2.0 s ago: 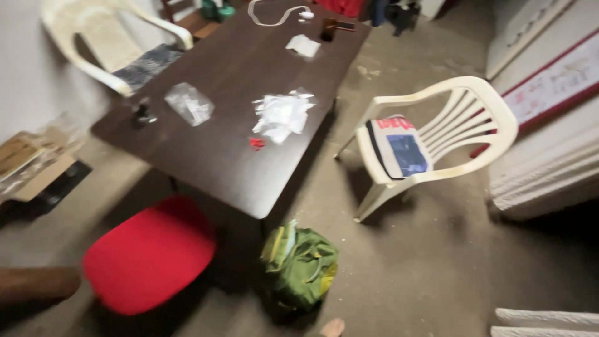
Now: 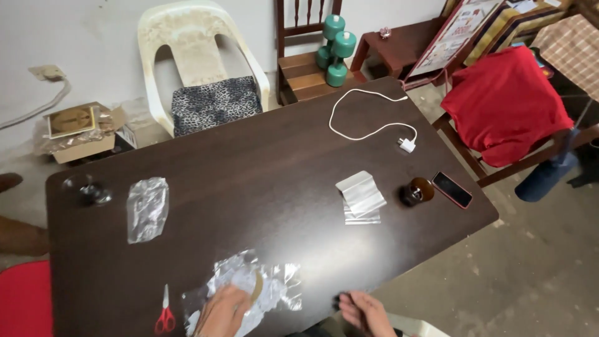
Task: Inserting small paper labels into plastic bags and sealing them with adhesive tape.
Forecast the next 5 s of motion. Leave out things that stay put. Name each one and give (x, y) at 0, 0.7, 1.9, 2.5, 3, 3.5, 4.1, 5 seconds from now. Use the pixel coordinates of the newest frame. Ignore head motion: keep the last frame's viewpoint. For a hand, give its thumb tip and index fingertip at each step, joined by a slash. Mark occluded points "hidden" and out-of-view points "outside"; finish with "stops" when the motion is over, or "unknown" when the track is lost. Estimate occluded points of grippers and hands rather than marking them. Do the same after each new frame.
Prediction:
roll of adhesive tape: (251, 286) (285, 215) stops
stack of small clear plastic bags: (360, 197) (360, 197) (368, 203) (370, 238) (372, 252) (359, 260) (364, 262) (354, 259)
left hand: (247, 302)/(244, 310) (326, 214)/(319, 205) (337, 213)/(346, 222) (357, 226)/(363, 226) (365, 246)/(369, 240) (362, 254)/(357, 242) (366, 251)/(356, 243) (318, 250)/(319, 254)
right hand: (355, 286)/(348, 286) (371, 239)/(363, 243) (376, 206)/(374, 201) (384, 233)/(382, 208) (375, 236)/(378, 228) (387, 238)/(373, 230) (371, 256)/(368, 251) (367, 257)/(362, 248)

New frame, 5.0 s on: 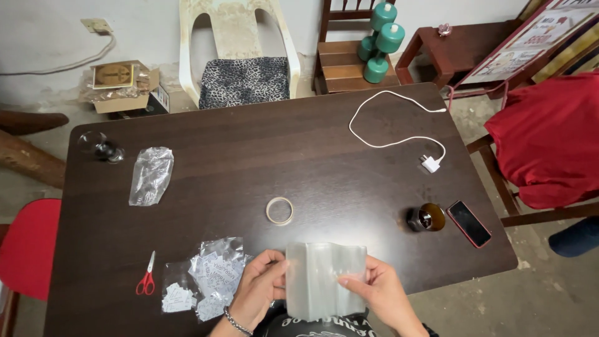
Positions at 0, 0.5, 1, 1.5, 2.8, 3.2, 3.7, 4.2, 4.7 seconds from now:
stack of small clear plastic bags: (325, 279) (341, 279) (330, 261) (326, 273) hidden (289, 228) (254, 220) (272, 239) (286, 235)
crinkled clear plastic bag: (151, 176) (151, 176) (151, 176) (151, 176) (149, 167) (183, 177) (228, 200) (252, 213) (274, 222)
left hand: (288, 261)/(289, 265) (350, 299)/(333, 214) (314, 257)/(326, 256) (301, 259)/(313, 256) (176, 162)/(177, 147) (188, 168)/(194, 170) (230, 217)/(228, 222) (267, 242)/(259, 247) (290, 266)/(284, 277)
right hand: (339, 281)/(337, 270) (356, 275)/(376, 271) (375, 216)/(354, 229) (343, 266)/(351, 280) unknown

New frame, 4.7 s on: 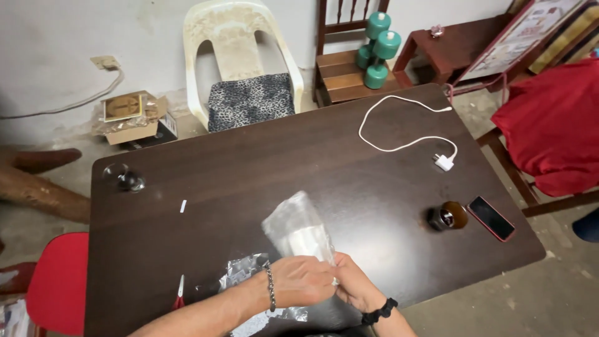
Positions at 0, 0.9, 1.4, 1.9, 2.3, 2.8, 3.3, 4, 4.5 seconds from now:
stack of small clear plastic bags: (313, 248) (341, 259) (334, 258) (327, 257) (340, 226) (318, 213) (333, 242) (344, 283) (323, 293)
crinkled clear plastic bag: (299, 236) (365, 252) (349, 249) (336, 246) (328, 217) (317, 200) (324, 226) (341, 284) (321, 294)
right hand: (313, 267)/(325, 274) (356, 281)/(358, 282) unknown

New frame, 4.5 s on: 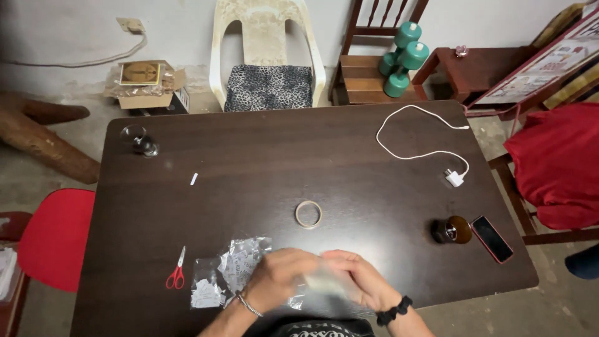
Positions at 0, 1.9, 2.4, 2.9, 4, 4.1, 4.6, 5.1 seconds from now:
roll of adhesive tape: (308, 213) (308, 213) (308, 213) (327, 245) (342, 318) (343, 320) (338, 336) (334, 330)
stack of small clear plastic bags: (326, 286) (244, 192) stops
crinkled clear plastic bag: (326, 286) (241, 194) stops
left hand: (303, 262)/(311, 264) (331, 312)/(328, 306) (317, 229)/(317, 215) (328, 259)/(327, 257) outside outside outside outside

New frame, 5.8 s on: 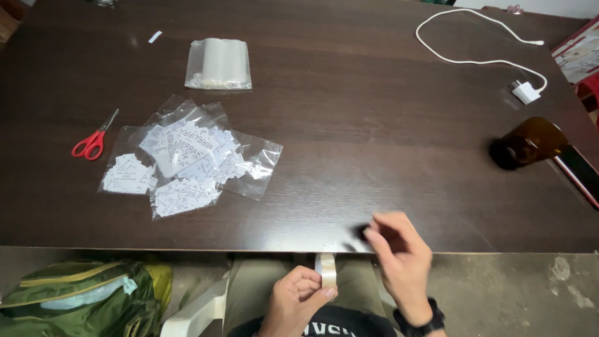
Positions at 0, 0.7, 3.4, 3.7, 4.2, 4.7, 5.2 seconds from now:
roll of adhesive tape: (326, 274) (327, 265) (295, 273) (313, 282) (323, 293) (329, 309) (328, 312)
red-handled scissors: (95, 139) (102, 133) (367, 328) (387, 307) (404, 310) (384, 272) (364, 258)
left hand: (334, 292)/(322, 290) (102, 139)/(103, 132) (308, 281)/(302, 262) (327, 280)/(321, 258) (327, 271)/(331, 276) (329, 276)/(340, 282) (327, 276)/(340, 285)
right hand: (366, 233)/(368, 223) (360, 303)/(355, 299) (364, 335)/(358, 327) (382, 329)/(374, 311) (412, 336)/(402, 317) (394, 294)/(397, 293) (371, 274)/(382, 274)

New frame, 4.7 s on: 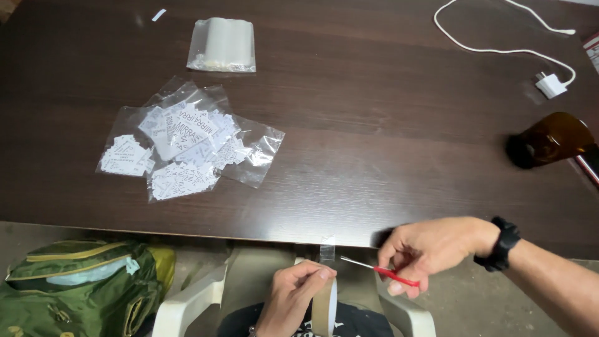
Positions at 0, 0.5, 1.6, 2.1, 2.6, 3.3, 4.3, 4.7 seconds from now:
roll of adhesive tape: (324, 305) (322, 307) (296, 292) (286, 294) (282, 288) (282, 300) stops
red-handled scissors: (382, 271) (362, 256) hidden hidden (349, 314) (340, 297) (331, 279) (314, 275)
left hand: (326, 272)/(336, 279) (323, 272)/(336, 282) (300, 256)/(311, 264) (292, 243)/(301, 265) (295, 249)/(303, 262) (291, 293)/(299, 276) (293, 301)/(298, 280) (291, 303)/(298, 281)
right hand: (391, 296)/(394, 294) (368, 273)/(380, 274) unknown

